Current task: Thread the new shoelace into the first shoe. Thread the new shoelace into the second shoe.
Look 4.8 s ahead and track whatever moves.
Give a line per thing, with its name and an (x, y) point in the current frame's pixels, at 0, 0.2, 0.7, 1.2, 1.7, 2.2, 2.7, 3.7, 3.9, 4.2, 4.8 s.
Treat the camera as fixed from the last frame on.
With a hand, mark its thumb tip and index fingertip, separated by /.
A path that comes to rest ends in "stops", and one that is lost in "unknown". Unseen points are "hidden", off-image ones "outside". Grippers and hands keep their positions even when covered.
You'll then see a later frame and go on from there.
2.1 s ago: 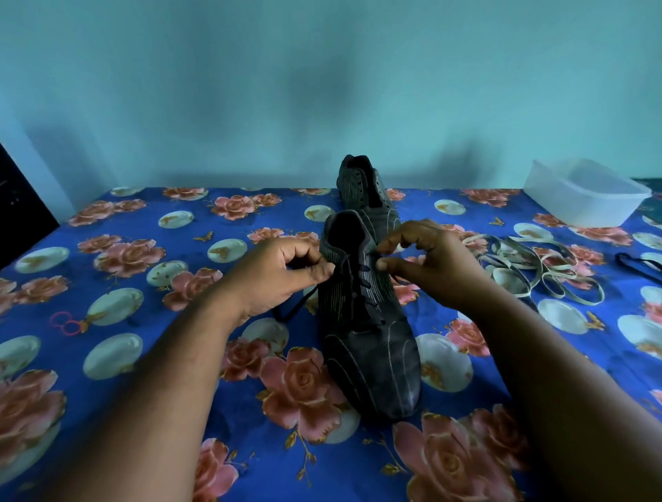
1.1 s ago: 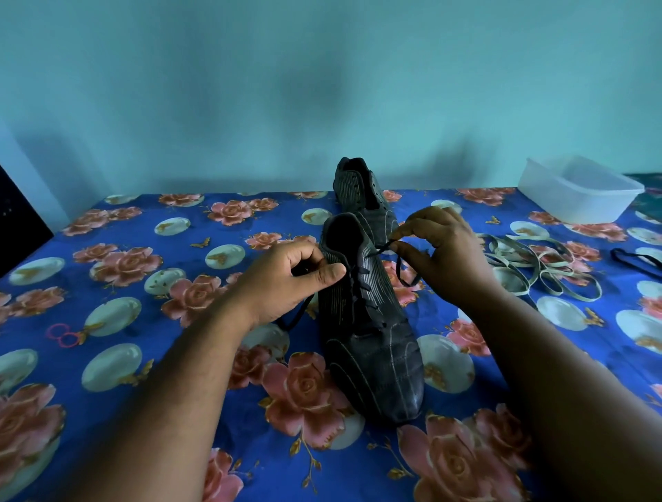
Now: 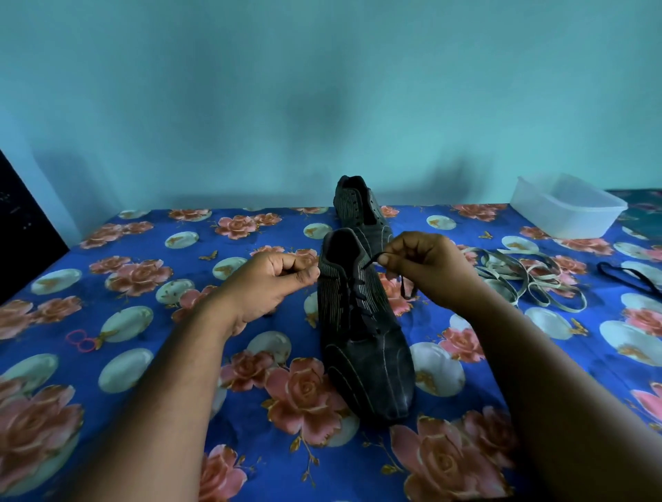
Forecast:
black shoe: (361, 326) (361, 326) (361, 326) (361, 326) (361, 326) (355, 322) (269, 291) (128, 270) (138, 278) stops
black shoe: (360, 208) (360, 208) (360, 208) (360, 208) (360, 208) (360, 208) (360, 208) (360, 208) (360, 208) (360, 208) (364, 223)
black shoelace: (357, 283) (357, 280) (362, 321) (370, 358) (372, 362) (360, 331) (266, 293) (114, 271) (111, 282) stops
left hand: (319, 271)/(321, 277) (304, 263)/(312, 280) (322, 372)/(337, 368) (368, 449)/(369, 424) (362, 483)/(375, 472) (362, 383)/(355, 380) (267, 350)/(256, 328) (129, 306)/(104, 299) (218, 305)/(172, 277) (321, 292)/(294, 269) (367, 238)/(350, 225)
right hand: (381, 259)/(385, 264) (382, 258)/(396, 271) (398, 348)/(403, 368) (398, 445)/(399, 466) (424, 437)/(436, 468) (396, 368)/(390, 349) (288, 334)/(290, 324) (168, 298)/(194, 287) (236, 301)/(252, 287) (342, 279)/(346, 282) (380, 240)/(379, 238)

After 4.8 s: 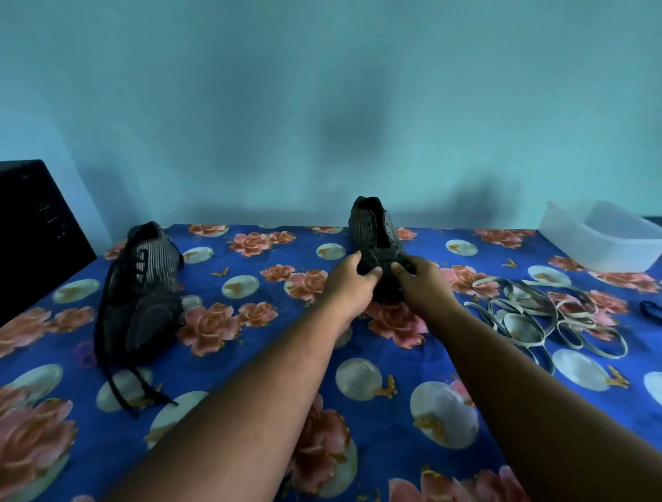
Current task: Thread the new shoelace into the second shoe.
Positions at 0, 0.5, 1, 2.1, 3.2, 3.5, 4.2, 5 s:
black shoe: (378, 246) (373, 265) (368, 372) (374, 390) stops
black shoelace: (652, 311) (652, 311) (652, 311) (652, 311) outside (605, 441) outside outside
left hand: (379, 263)/(362, 247) (374, 300)/(357, 273) (376, 445)/(345, 376) (642, 480)/(581, 400) (647, 467)/(605, 433) (541, 494)/outside outside outside
right hand: (393, 265)/(392, 263) (387, 296)/(396, 283) (389, 437)/(404, 386) outside (635, 412)/(646, 390) (641, 359)/outside outside outside

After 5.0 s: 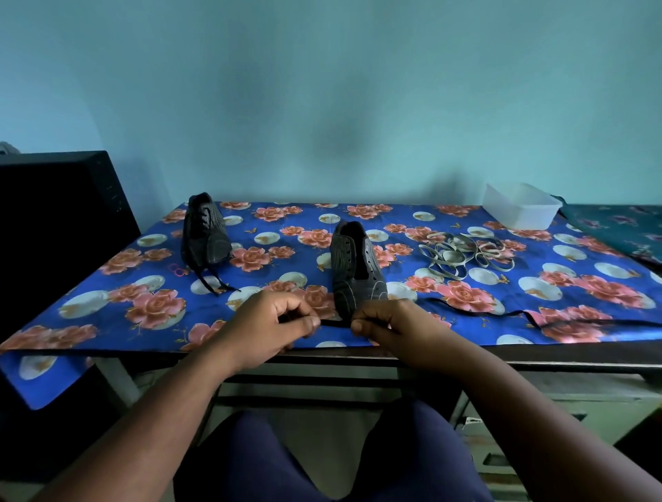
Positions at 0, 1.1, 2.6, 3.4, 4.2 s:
black shoelace: (429, 304) (326, 310) (347, 319) (351, 298) (325, 303)
left hand: (316, 319)/(314, 328) (269, 301)/(263, 303) (333, 320)/(326, 327) (335, 298)/(338, 291) (272, 283)/(263, 284)
right hand: (356, 324)/(361, 334) (379, 312)/(381, 323) (358, 320)/(367, 336) (358, 301)/(365, 318) (398, 306)/(401, 325)

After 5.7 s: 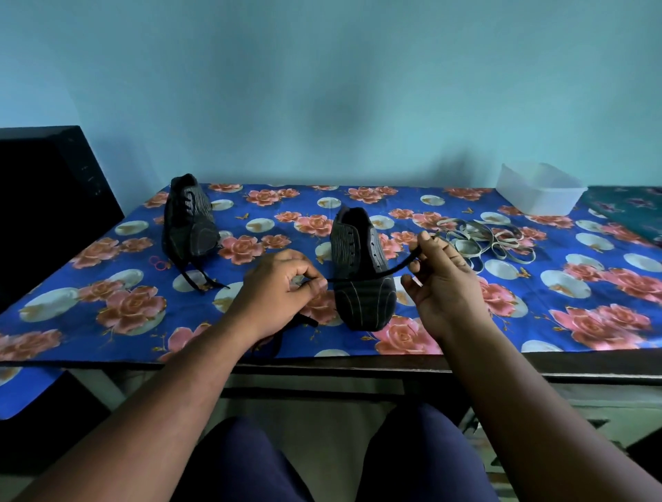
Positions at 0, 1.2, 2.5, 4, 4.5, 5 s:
black shoelace: (357, 277) (388, 279) (428, 252) (312, 310) (314, 322) (299, 304)
left hand: (325, 282)/(319, 286) (373, 274)/(373, 283) (368, 287)/(361, 263) (279, 316)/(276, 305) (270, 323)/(277, 314) (256, 272)/(266, 257)
right hand: (420, 238)/(419, 243) (384, 278)/(384, 281) (496, 222)/(490, 231) (394, 298)/(401, 316) (395, 301)/(396, 315) (376, 271)/(371, 275)

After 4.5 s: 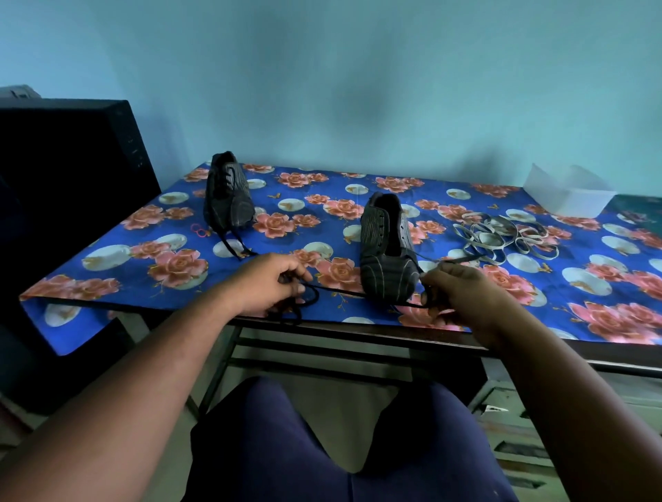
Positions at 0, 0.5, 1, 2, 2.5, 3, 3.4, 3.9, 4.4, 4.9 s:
black shoelace: (343, 292) (331, 274) (325, 274) (357, 286) (361, 294) (366, 295) (362, 297) (370, 301) (387, 253) (419, 256)
left hand: (302, 290)/(310, 283) (293, 243)/(303, 230) (279, 289)/(276, 284) (369, 227)/(364, 233) (375, 248)/(373, 250) (377, 250)/(367, 253) (377, 249)/(368, 251) (374, 252)/(370, 257) (383, 258)/(372, 255) (383, 260)/(372, 257)
right hand: (422, 278)/(422, 290) (407, 248)/(401, 253) (412, 257)/(417, 262) (371, 244)/(371, 245) (380, 251)/(382, 249) (392, 246)/(387, 247) (385, 251)/(379, 248) (380, 251)/(379, 253) (390, 242)/(389, 245) (418, 238)/(414, 230)

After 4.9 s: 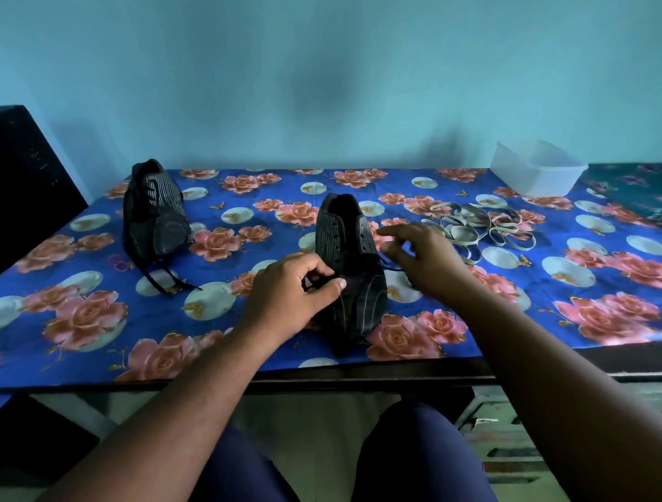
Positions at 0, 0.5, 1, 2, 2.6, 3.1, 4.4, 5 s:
black shoelace: (385, 266) (396, 247) (393, 253) (389, 255) (399, 264) (399, 264) (397, 277) (398, 264)
left hand: (342, 281)/(329, 277) (342, 280)/(330, 275) (343, 279)/(329, 277) (345, 275)/(328, 275) (330, 300)/(318, 327) (320, 308)/(314, 331) (341, 284)/(340, 260) (339, 286)/(337, 259)
right hand: (382, 246)/(377, 235) (445, 202)/(447, 211) (395, 255)/(398, 258) (378, 235)/(382, 232) (379, 329)/(390, 339) (387, 329)/(396, 341) (349, 229)/(364, 239) (377, 248)/(390, 256)

